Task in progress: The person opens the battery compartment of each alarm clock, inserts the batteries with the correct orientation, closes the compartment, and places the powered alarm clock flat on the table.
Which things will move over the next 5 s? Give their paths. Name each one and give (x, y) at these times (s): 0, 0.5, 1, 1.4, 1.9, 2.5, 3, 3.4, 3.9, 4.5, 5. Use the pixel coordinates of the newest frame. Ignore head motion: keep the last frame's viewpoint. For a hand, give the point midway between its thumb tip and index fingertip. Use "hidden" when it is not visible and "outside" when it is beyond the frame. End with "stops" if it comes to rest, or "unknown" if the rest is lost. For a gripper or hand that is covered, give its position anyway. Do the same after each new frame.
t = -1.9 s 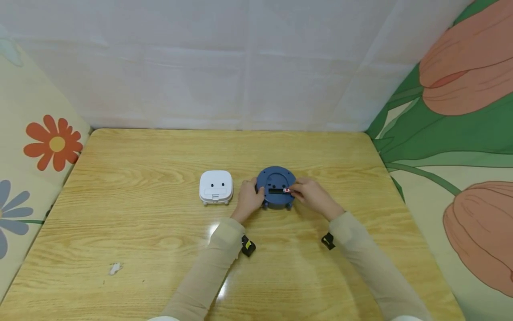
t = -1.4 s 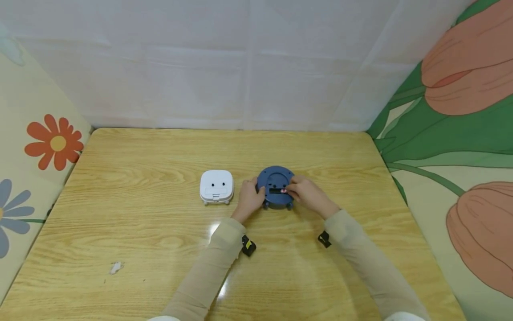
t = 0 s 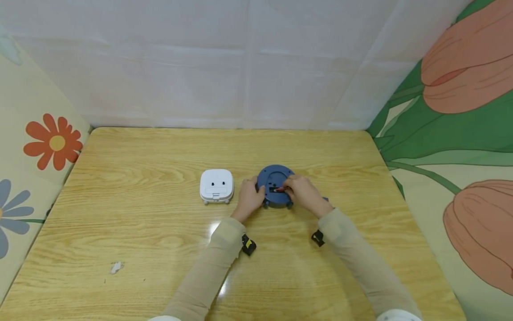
right hand: (286, 190) (282, 191) (281, 191) (288, 188) (288, 191) (288, 189) (289, 189) (289, 190) (290, 188) (303, 187) (317, 195)

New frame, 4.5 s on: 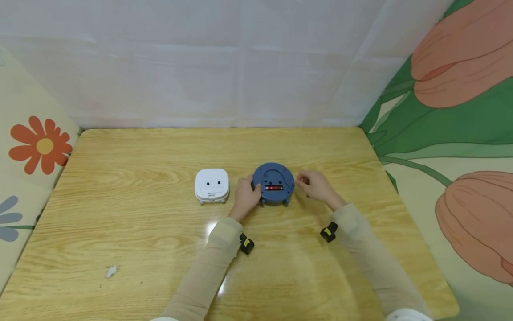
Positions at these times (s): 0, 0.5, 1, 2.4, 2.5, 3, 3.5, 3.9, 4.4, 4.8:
blue battery compartment cover: (320, 195) (320, 195) (314, 196) (313, 192) (313, 192) (312, 191) (311, 188) (308, 187) (305, 186) (300, 186)
right hand: (299, 184) (313, 191) (321, 198) (320, 196) (321, 196) (319, 195) (318, 191) (315, 190) (312, 189) (308, 189)

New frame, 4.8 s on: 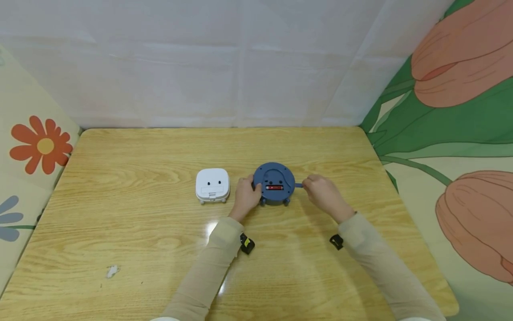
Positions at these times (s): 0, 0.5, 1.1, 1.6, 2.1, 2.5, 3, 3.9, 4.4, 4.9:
blue battery compartment cover: (301, 185) (295, 185) (286, 187) (279, 187) (274, 188) (271, 188) stops
right hand: (308, 189) (303, 189) (295, 190) (288, 191) (282, 190) (279, 189) stops

